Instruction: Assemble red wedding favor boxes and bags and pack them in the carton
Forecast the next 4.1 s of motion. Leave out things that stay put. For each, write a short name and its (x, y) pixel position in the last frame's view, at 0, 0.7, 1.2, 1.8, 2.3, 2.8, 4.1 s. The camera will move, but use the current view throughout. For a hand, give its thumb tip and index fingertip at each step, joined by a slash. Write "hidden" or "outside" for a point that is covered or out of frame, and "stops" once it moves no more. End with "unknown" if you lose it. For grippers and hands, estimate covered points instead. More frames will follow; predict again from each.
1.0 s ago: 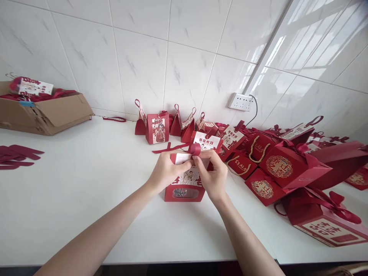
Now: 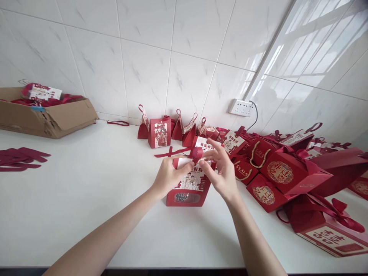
red favor box with window and wedding couple card: (189, 184) (186, 185) (186, 222) (186, 232) (185, 188) (187, 180) (191, 185)
left hand: (194, 163)/(190, 170) (197, 162)/(198, 155) (202, 196)/(201, 186) (200, 201)/(202, 192) (187, 165)/(183, 165) (187, 160)/(181, 164) (180, 156)/(179, 159)
right hand: (201, 160)/(208, 136) (197, 149)/(193, 147) unknown

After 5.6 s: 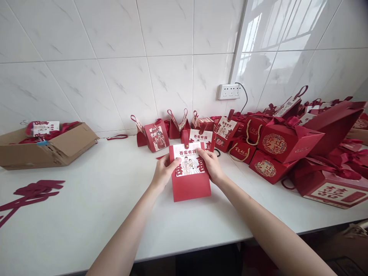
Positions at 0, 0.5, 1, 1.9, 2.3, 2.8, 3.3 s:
red favor box with window and wedding couple card: (190, 172) (198, 176) (197, 178) (184, 177) (190, 188) stops
left hand: (181, 158)/(181, 155) (176, 154)/(180, 157) (179, 162)/(180, 162) (185, 160)/(180, 163) (162, 164)/(173, 157) (196, 169)/(190, 163) (194, 165)/(192, 169)
right hand: (196, 149)/(193, 155) (197, 157)/(199, 162) (192, 160)/(201, 164) (184, 154)/(186, 145) (185, 153)/(183, 154) (199, 164)/(198, 162) (194, 163)/(191, 158)

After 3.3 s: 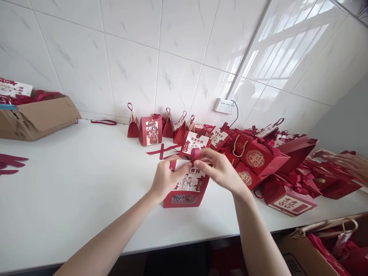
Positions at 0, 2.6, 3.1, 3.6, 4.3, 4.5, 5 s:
red favor box with window and wedding couple card: (187, 186) outside hidden outside outside (277, 243) outside
left hand: (193, 164)/(188, 167) outside/(316, 262) outside (208, 161)/(210, 165) (228, 184)/(223, 180) (263, 232)/(255, 210) (290, 271)/(285, 250)

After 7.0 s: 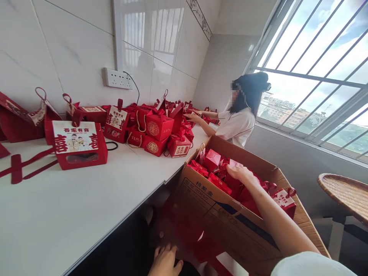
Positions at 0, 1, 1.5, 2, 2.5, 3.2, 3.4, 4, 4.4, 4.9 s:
red favor box with window and wedding couple card: (80, 144) (91, 151) (85, 157) (69, 193) (76, 191) (78, 193) (76, 194) stops
left hand: (179, 260)/(178, 252) outside/(12, 188) (14, 182)/outside (12, 185)/(21, 185) (29, 185)/(39, 181) (30, 176)/(24, 181) (28, 178)/(20, 182) (30, 177)/(17, 196) (30, 177)/(10, 200) (30, 177)/(13, 200)
right hand: (228, 164)/(234, 165) (66, 153)/(61, 155) (74, 157)/(79, 144) (48, 165)/(47, 161) (42, 165)/(44, 169) (41, 171)/(37, 159) (40, 174)/(39, 168) (45, 168)/(31, 170) (44, 166)/(37, 160) (41, 166)/(37, 165)

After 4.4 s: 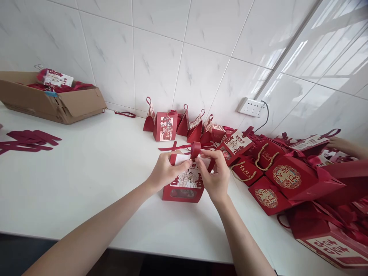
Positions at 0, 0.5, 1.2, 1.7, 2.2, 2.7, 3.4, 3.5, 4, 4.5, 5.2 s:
red favor box with window and wedding couple card: (185, 179) (185, 181) (186, 180) (189, 175) (190, 176) (185, 182) (186, 182) (185, 181) (196, 168) (196, 168) (192, 170)
left hand: (192, 162)/(180, 170) (192, 162)/(180, 170) (191, 158)/(188, 161) (192, 157)/(185, 160) (195, 157)/(194, 161) (192, 162)/(186, 164) (194, 162)/(189, 164) (192, 160)/(187, 163) (179, 149)/(185, 137) (183, 155)/(192, 142) (189, 157)/(189, 151)
right hand: (199, 159)/(200, 153) (198, 158)/(199, 157) (199, 160)/(197, 154) (199, 159)/(196, 157) (200, 160)/(199, 159) (195, 163)/(195, 159) (202, 155)/(205, 143) (196, 164)/(198, 147) unknown

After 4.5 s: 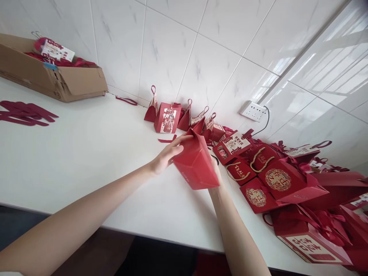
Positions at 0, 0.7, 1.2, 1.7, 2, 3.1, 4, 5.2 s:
red favor box with window and wedding couple card: (195, 161) (191, 163) (182, 165) (182, 181) (187, 166) (187, 171) (187, 173) (191, 175)
left hand: (185, 146)/(195, 136) (190, 149)/(190, 144) unknown
right hand: (207, 147)/(193, 148) (208, 148)/(208, 153) (198, 163)/(191, 163) (205, 170)/(190, 170) (204, 152)/(202, 154) (202, 147)/(205, 139) (199, 155)/(200, 150) (217, 151)/(213, 156)

